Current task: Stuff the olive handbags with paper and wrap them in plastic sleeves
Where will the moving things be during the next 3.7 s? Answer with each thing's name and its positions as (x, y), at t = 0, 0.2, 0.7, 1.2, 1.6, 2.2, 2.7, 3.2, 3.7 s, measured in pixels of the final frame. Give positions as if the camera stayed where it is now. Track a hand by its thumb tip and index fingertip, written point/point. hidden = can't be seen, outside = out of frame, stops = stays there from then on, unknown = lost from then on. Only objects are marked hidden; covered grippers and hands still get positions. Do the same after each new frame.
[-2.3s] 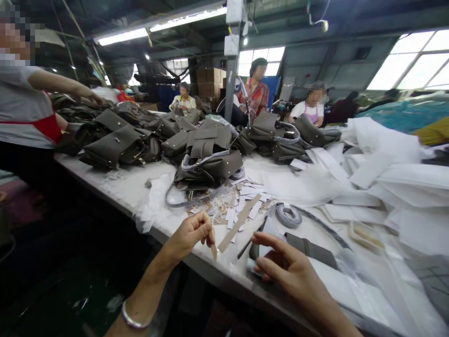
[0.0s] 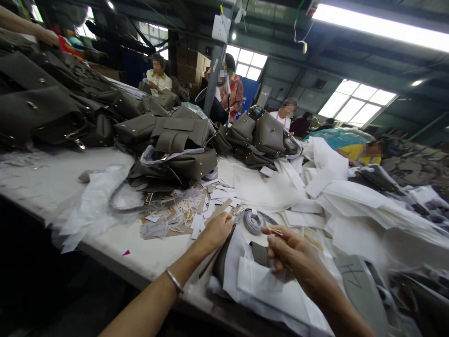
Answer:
small hang tag with string: (279, 268) (264, 264) (258, 255) (253, 248) (249, 242) (234, 235) (232, 231) (234, 226) (231, 223)
olive handbag with white wrapping: (263, 286) (258, 277) (253, 276) (257, 287) (258, 288) (255, 283) stops
left hand: (235, 221)/(236, 223) (237, 220)/(238, 223) (237, 226)/(241, 225) (230, 222)/(231, 225) (234, 222)/(230, 226) (234, 216)/(231, 221) (232, 215)/(233, 220) (231, 218)/(234, 214) (230, 215)/(227, 219)
right hand: (267, 237)/(264, 236) (246, 235)/(245, 232) (240, 230)/(240, 233) (237, 236)/(236, 234) (239, 226)/(240, 224) (231, 241)/(232, 230) (229, 225)/(236, 230) (234, 218)/(238, 222) (230, 219)/(229, 216)

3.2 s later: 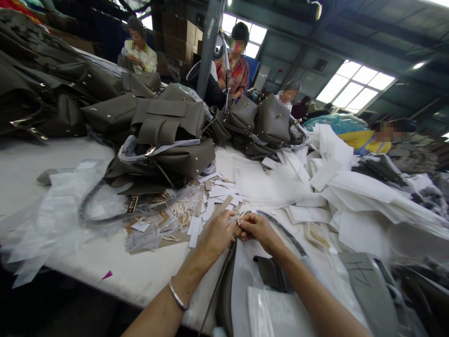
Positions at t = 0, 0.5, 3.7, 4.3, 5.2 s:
left hand: (234, 222)/(238, 216) (233, 218)/(230, 222) unknown
right hand: (238, 222)/(242, 224) (233, 224)/(232, 219) unknown

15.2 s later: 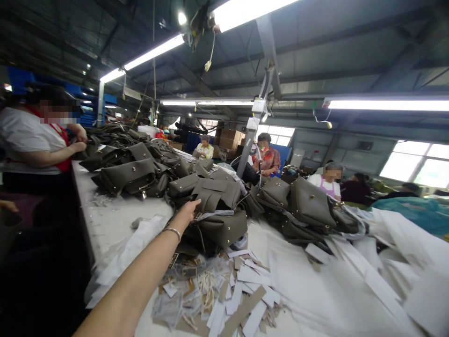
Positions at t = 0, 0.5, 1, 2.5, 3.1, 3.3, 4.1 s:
olive handbag with woven flap: (214, 194) (227, 189) (315, 315) outside outside outside outside
left hand: (201, 196)/(201, 198) (228, 166)/(229, 168) (337, 240)/(343, 252) unknown

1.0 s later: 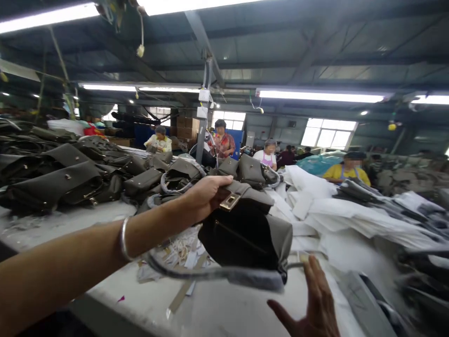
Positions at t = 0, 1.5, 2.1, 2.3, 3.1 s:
olive handbag with woven flap: (246, 229) outside outside outside (255, 328)
left hand: (233, 179)/(234, 183) outside/(248, 300) outside/(252, 311) outside/(259, 324) (239, 335)/(236, 294)
right hand: (287, 292)/(310, 265) outside/(261, 314) outside/(256, 309) outside/(254, 310) (244, 310)/(246, 283)

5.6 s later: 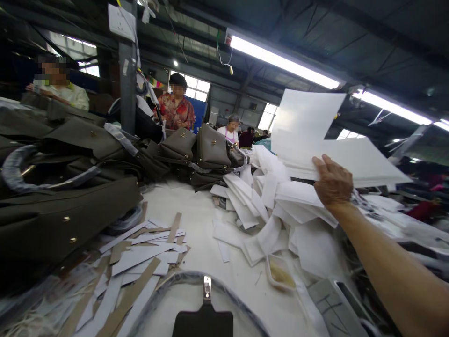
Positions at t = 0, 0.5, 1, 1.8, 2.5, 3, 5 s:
bunch of white wrapping sheets: (323, 145) (301, 191) (304, 221) stops
right hand: (320, 175)/(313, 159) (311, 204)/(307, 190) (325, 196)/(323, 199) outside unknown

